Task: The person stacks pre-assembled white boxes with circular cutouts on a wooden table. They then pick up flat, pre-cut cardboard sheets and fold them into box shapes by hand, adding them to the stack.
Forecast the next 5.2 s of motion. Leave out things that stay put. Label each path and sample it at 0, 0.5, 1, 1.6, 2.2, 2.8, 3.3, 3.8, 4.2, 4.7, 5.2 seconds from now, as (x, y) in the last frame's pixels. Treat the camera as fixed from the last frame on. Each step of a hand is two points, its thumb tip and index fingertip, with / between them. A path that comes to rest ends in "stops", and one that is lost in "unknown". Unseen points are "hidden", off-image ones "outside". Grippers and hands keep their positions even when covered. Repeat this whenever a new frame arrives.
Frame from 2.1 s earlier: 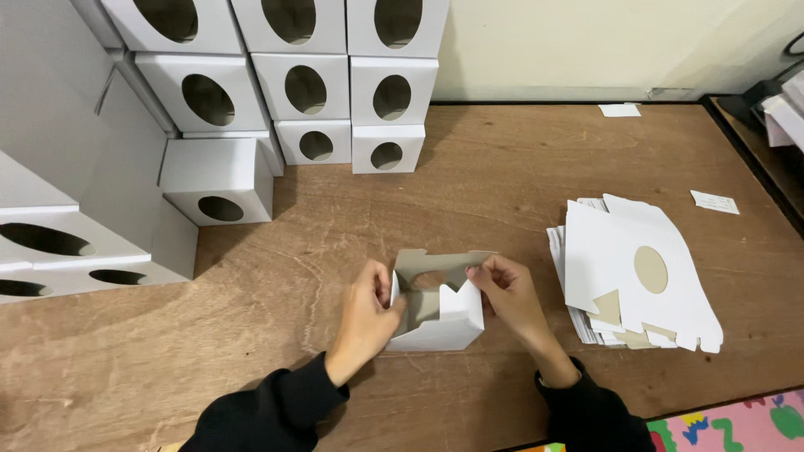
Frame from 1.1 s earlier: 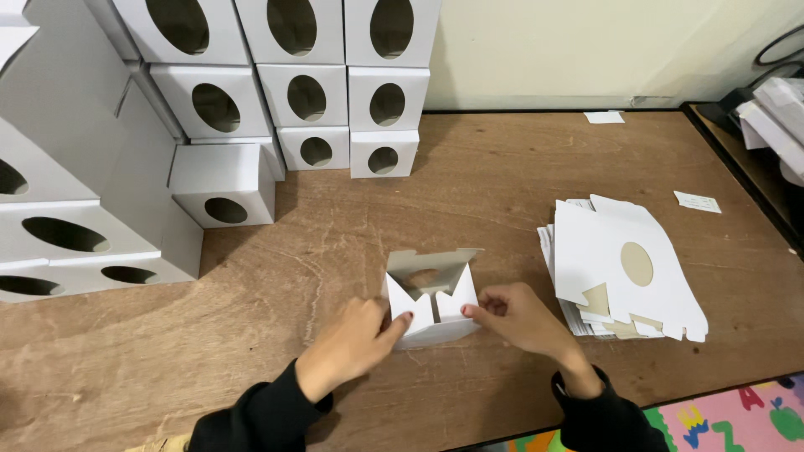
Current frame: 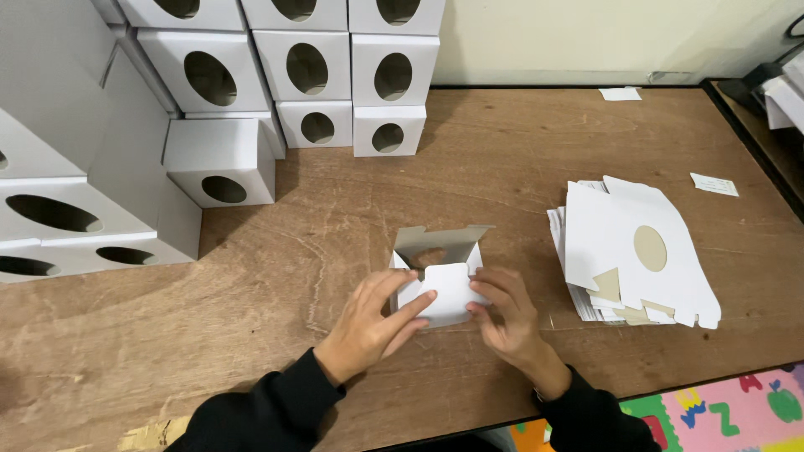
white cardboard box with round cutout: (437, 280) (436, 284) (428, 274) (440, 304) (438, 325) (442, 326) (432, 309) (423, 229) (418, 222) (442, 241) (445, 243)
left hand: (429, 326)/(434, 298) (431, 322)/(423, 323) (388, 297)/(403, 293) (427, 240)/(436, 252) (440, 317)/(447, 298) (425, 298)/(417, 305) (417, 286)/(426, 294) (421, 285)/(422, 259) (402, 261)/(394, 247) (426, 272)/(422, 273) (436, 274)/(422, 271)
right hand: (470, 311)/(474, 293) (459, 318)/(463, 321) (490, 309)/(529, 264) (479, 282)/(456, 266) (462, 299)/(443, 286) (433, 293)/(444, 306) (484, 271)/(469, 270) (435, 285)/(447, 239) (434, 270)/(444, 247) (457, 263)/(486, 192) (461, 251)/(479, 195)

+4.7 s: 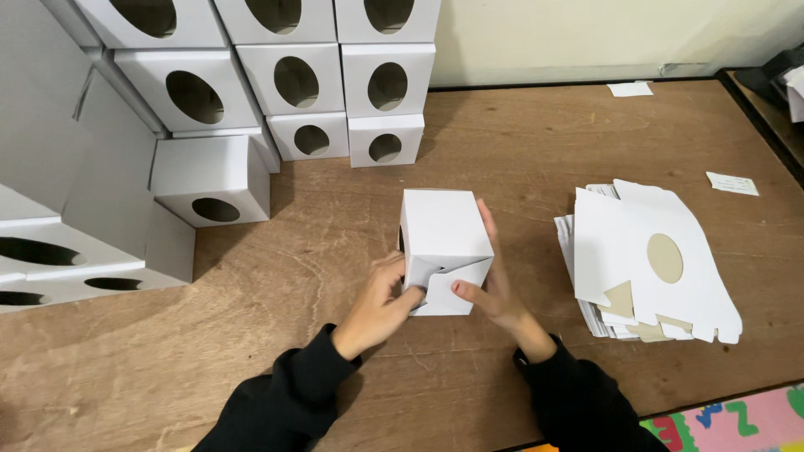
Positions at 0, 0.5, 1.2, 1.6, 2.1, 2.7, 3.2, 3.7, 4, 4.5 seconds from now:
white cardboard box with round cutout: (445, 249) (447, 252) (426, 235) (415, 233) (264, 155) (198, 133) (190, 139) stops
white foldable box blank with round cutout: (649, 260) (649, 260) (649, 260) (649, 260) (649, 260) (649, 260) (649, 260) (640, 253) (627, 256) (614, 193)
left hand: (425, 295)/(420, 297) (435, 298)/(420, 294) (423, 290)/(409, 282) (414, 293)/(398, 283) (270, 255)/(260, 247) (263, 241)/(251, 226) (334, 267)/(328, 263) (574, 273)/(560, 268) (586, 280)/(572, 258) (557, 258)/(558, 208)
right hand: (457, 286)/(487, 206) (460, 274)/(479, 210) (432, 297)/(456, 219) (450, 304)/(462, 219) (268, 234)/(308, 139) (205, 196)/(236, 127) (370, 277)/(375, 229) (623, 287)/(653, 280) (619, 281)/(639, 282) (622, 270)/(631, 252)

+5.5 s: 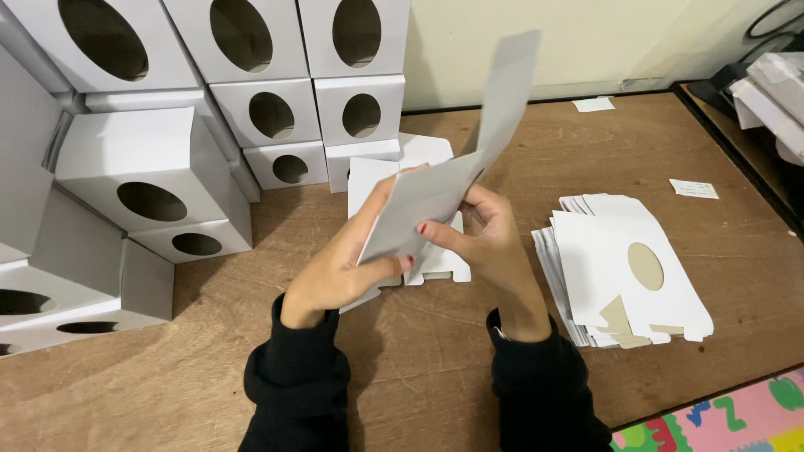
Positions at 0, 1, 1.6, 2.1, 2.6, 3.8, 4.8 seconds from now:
white foldable box blank with round cutout: (446, 188) (418, 192) (436, 363) (436, 363) (436, 363) (409, 363) (448, 234)
flat white cardboard sheet with round cutout: (404, 216) (404, 216) (418, 241) (458, 230) (650, 247) (639, 272) (639, 272)
left hand: (412, 272)/(420, 176) (357, 213)/(354, 243) (358, 297)/(344, 267) (400, 248)/(395, 246) (568, 251)/(558, 253) (377, 339)/(396, 326) (434, 279)/(401, 173)
right hand: (413, 236)/(428, 208) (492, 170)/(467, 200) (446, 250)/(477, 227) (495, 226)/(494, 220) (720, 248)/(741, 233) (436, 344)/(426, 330) (490, 248)/(491, 154)

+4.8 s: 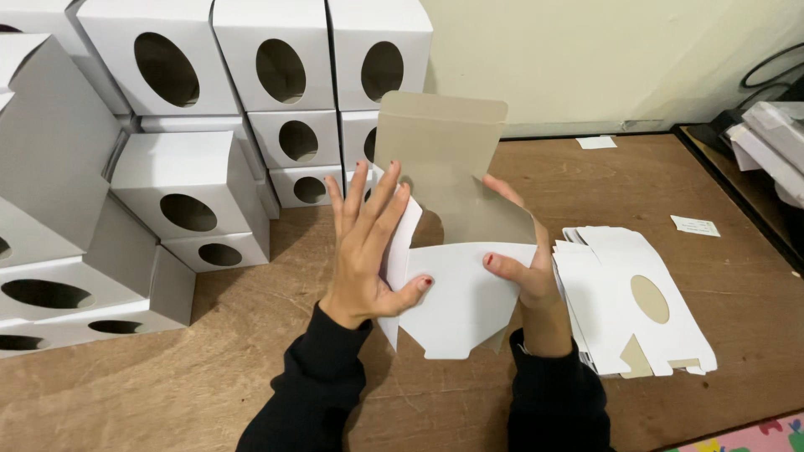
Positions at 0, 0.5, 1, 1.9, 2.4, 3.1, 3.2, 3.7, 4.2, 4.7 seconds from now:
white foldable box blank with round cutout: (452, 251) (441, 284) (442, 306) (440, 306) (442, 307) (453, 318) (452, 319) (466, 322) (469, 302) (440, 329)
left hand: (438, 288)/(413, 193) (405, 313)/(400, 321) (356, 243)/(385, 298) (399, 289)/(414, 258) (435, 323)/(439, 288) (439, 290)/(453, 258) (448, 292)/(452, 270) (430, 272)/(463, 270) (433, 290)/(451, 235) (421, 269)/(431, 268)
right hand: (490, 264)/(493, 182) (505, 254)/(475, 219) (549, 240)/(511, 300) (621, 308)/(563, 302) (452, 310)/(444, 291) (471, 270)/(453, 279) (463, 275)/(454, 279) (477, 277)/(477, 285) (493, 228)/(475, 251) (505, 212)/(458, 211)

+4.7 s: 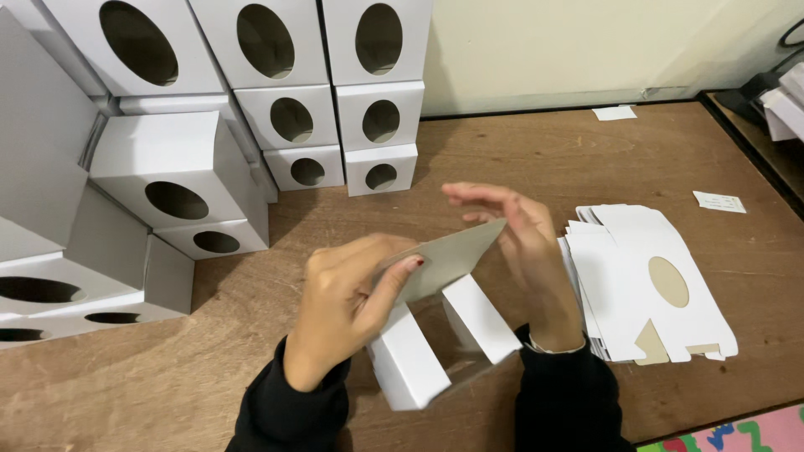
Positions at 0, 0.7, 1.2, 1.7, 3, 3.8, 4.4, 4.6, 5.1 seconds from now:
white foldable box blank with round cutout: (442, 326) (447, 337) (461, 333) (464, 209) (459, 294) (434, 267) (411, 262) (409, 224) (426, 208)
left hand: (419, 268)/(430, 265) (434, 271)/(441, 269) (410, 254)/(445, 232) (483, 297)/(397, 196) (471, 362)/(471, 223) (461, 338)/(431, 192) (451, 329)/(441, 196) (458, 298)/(453, 200) (428, 270)/(325, 157)
right hand: (513, 200)/(461, 198) (455, 291)/(446, 275) (491, 242)/(490, 249) (612, 189)/(597, 206) (471, 249)/(490, 241) (475, 257)/(449, 208) (437, 242)/(446, 182) (467, 220)/(476, 189) (487, 248)/(490, 205)

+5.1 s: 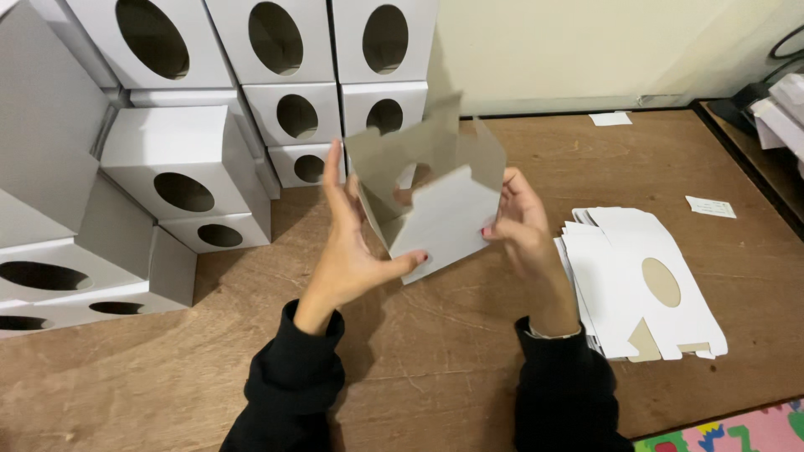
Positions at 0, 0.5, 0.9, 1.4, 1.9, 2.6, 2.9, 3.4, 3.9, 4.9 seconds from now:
white foldable box blank with round cutout: (430, 201) (437, 299) (437, 311) (435, 307) (435, 310) (435, 310) (436, 307) (433, 315) (434, 308) (439, 313)
left hand: (431, 260)/(334, 149) (419, 361)/(396, 261) (373, 351)/(379, 253) (404, 334)/(406, 274) (433, 371)/(431, 330) (403, 365)/(404, 355) (416, 351)/(402, 355) (418, 357)/(401, 353) (425, 351)/(418, 347) (436, 357)/(420, 359)
right hand: (487, 242)/(491, 200) (450, 348)/(463, 261) (523, 353)/(534, 246) (471, 306)/(483, 278) (474, 304)/(479, 282) (464, 311)/(493, 319) (466, 278)/(488, 308) (468, 329)/(500, 343) (481, 311)/(498, 337) (453, 358)/(460, 361)

